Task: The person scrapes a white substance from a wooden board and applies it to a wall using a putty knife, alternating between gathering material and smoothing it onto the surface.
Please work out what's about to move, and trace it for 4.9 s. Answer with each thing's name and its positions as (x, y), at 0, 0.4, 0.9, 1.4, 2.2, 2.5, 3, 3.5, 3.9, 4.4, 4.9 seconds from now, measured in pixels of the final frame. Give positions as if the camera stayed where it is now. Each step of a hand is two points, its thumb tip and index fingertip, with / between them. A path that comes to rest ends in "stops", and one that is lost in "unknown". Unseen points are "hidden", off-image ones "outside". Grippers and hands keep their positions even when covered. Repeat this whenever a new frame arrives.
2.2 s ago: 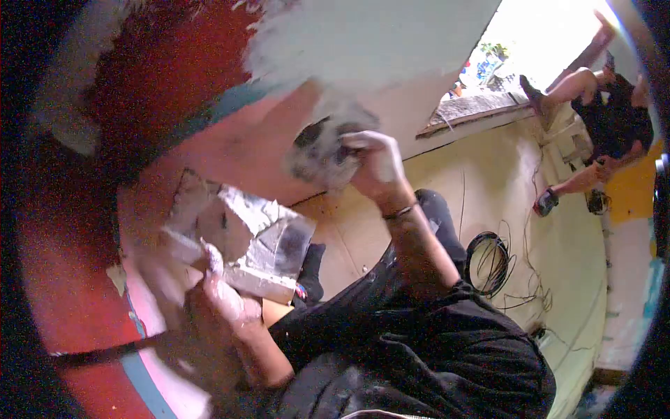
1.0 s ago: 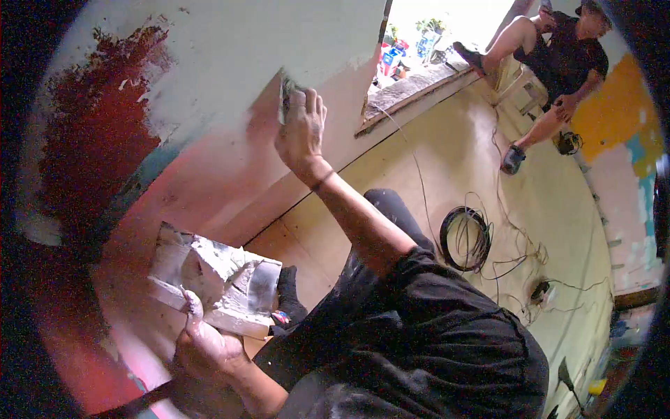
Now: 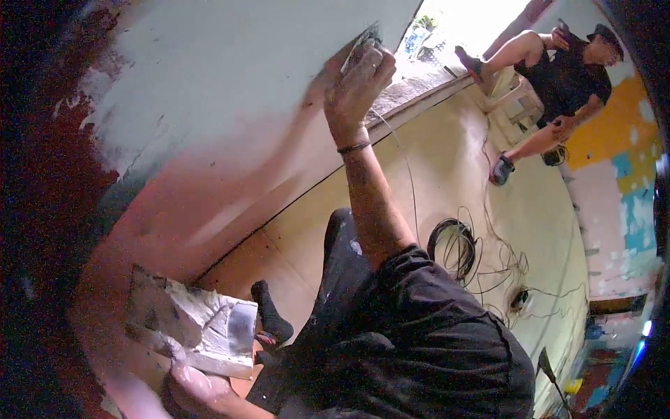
small rectangular metal putty knife: (362, 50) (311, 118) (369, 120) (344, 50) (382, 43) (280, 82) (367, 51) (398, 98) (320, 22) (405, 13) (285, 173)
left hand: (170, 345)/(165, 329) (165, 342)/(167, 324) (176, 340)/(178, 319) (169, 350)/(176, 325) (165, 345)/(164, 318) (167, 338)/(171, 312) (174, 337)/(176, 314) (181, 332)/(183, 309) (178, 341)/(181, 314) (170, 344)/(178, 317) (182, 341)/(179, 318)
right hand: (351, 63)/(367, 50) (306, 135)/(313, 126) (388, 128)/(381, 125) (335, 55)/(352, 44) (372, 48)/(379, 37) (298, 108)/(305, 67) (349, 61)/(371, 49) (396, 82)/(397, 67) (308, 37)/(339, 16) (393, 17)/(396, 9) (299, 182)/(273, 154)

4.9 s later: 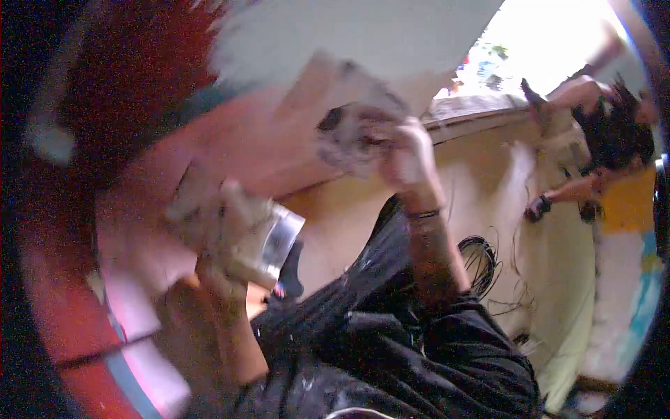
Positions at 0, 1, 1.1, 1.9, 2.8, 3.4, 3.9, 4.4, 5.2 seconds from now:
wide putty board with wooden grip: (236, 225) (228, 222) (228, 225) (225, 225) (214, 234) (213, 237) (206, 237) (211, 239) hidden
small rectangular metal putty knife: (361, 118) (303, 221) (303, 226) (431, 91) (465, 105) (452, 10) (411, 19) (451, 69) (251, 94)
left hand: (213, 239)/(217, 223) (222, 226)/(223, 215) (222, 228)/(222, 217) (206, 241)/(211, 224) (184, 245)/(197, 229) (203, 271)/(183, 255) (216, 280)/(189, 261) (216, 266)/(191, 244) unknown
right hand: (371, 126)/(356, 104) (304, 234)/(281, 230) (302, 242)/(279, 236) (447, 102)/(444, 74) (478, 121)/(480, 103) (439, 17)/(454, 8) (396, 21)/(411, 12) (451, 62)/(454, 46) (262, 122)/(268, 92)

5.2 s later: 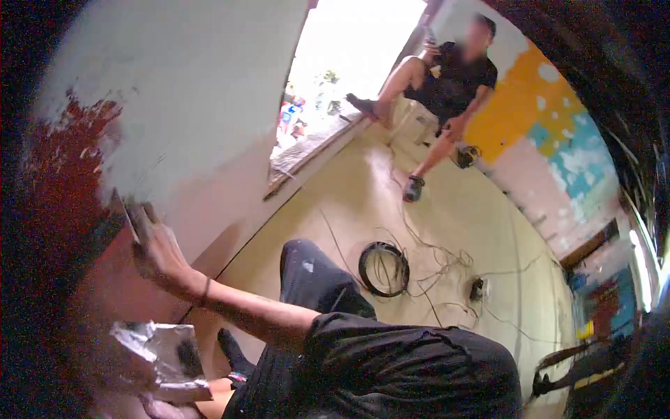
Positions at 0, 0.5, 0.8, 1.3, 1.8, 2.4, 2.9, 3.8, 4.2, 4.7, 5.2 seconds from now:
small rectangular metal putty knife: (128, 217) (260, 137) (187, 184) (225, 141) (238, 179) (186, 176) (238, 160) (184, 161) (229, 166) (139, 222) (240, 163)
right hand: (144, 239)/(139, 211) (251, 144)/(257, 130) (187, 194)/(201, 174) (218, 153)/(225, 143) (247, 183)/(240, 172) (178, 192)/(191, 174) (234, 149)/(235, 146) (171, 174)/(187, 151) (233, 154)/(229, 147) (146, 247)/(136, 220) (244, 172)/(245, 165)

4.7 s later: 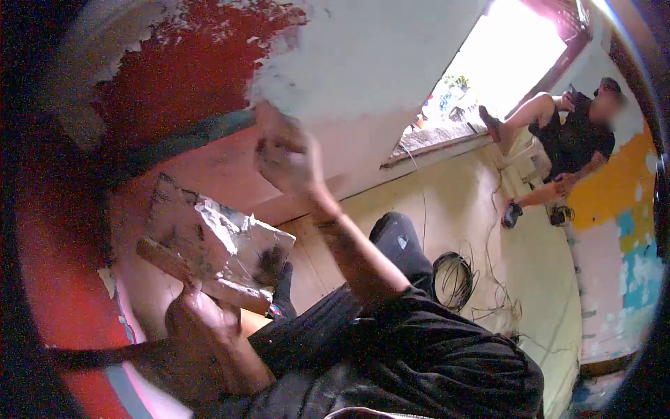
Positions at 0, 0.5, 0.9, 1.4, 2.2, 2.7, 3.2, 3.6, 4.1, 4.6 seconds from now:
wide putty board with wooden grip: (215, 243) (214, 249) (214, 250) (216, 248) (212, 246) (203, 263) (227, 251) (227, 245) (208, 252) (218, 246)
small rectangular metal putty knife: (274, 131) (393, 123) (407, 142) (390, 151) (239, 20) (214, 55) (361, 164) (367, 166) (268, 230) (273, 235)
left hand: (186, 274)/(194, 249) (217, 285)/(190, 265) (199, 283)/(187, 273) (202, 284)/(199, 271) (195, 288)/(193, 300) (219, 309)/(189, 303) (216, 272)/(210, 260) (201, 269)/(207, 251) (196, 247)/(199, 231) (219, 245)/(217, 242)
right hand: (272, 156)/(271, 128) (392, 133)/(397, 127) (401, 143)/(413, 132) (402, 157)/(401, 144) (243, 44)/(252, 17) (207, 90)/(206, 68) (376, 169)/(368, 144) (395, 172)/(377, 152) (317, 235)/(282, 224) (293, 235)/(264, 238)

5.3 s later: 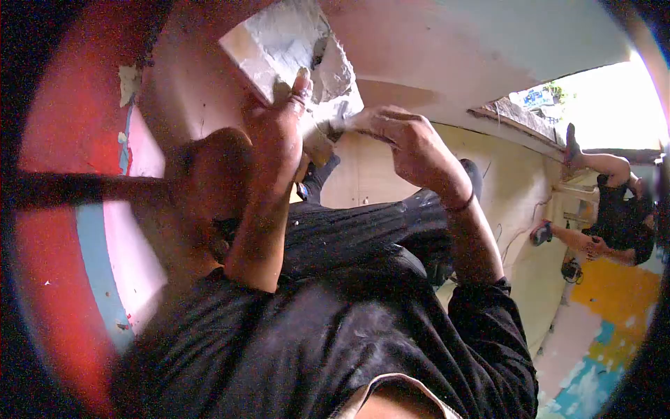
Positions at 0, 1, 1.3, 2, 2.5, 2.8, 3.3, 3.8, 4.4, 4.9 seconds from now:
wide putty board with wooden grip: (296, 71) (230, 111) (229, 98) (229, 102) (237, 109) (238, 101) (242, 98) (248, 98) (295, 84) (308, 80)
small rectangular metal putty knife: (361, 123) outside outside outside (431, 6) outside (406, 21) outside (475, 87) (394, 102)
left hand: (303, 75)/(285, 78) (235, 158)/(212, 146) (245, 140)/(229, 130) (254, 134)/(242, 118) (247, 142)/(239, 124) (218, 160)/(222, 137) (223, 145)/(221, 125) (219, 147)/(215, 126) (251, 115)/(261, 92) (307, 70)/(305, 70)
right hand: (387, 141)/(355, 129) outside outside (362, 7)/outside (399, 9)/outside (440, 21)/outside (370, 27)/(374, 4) unknown

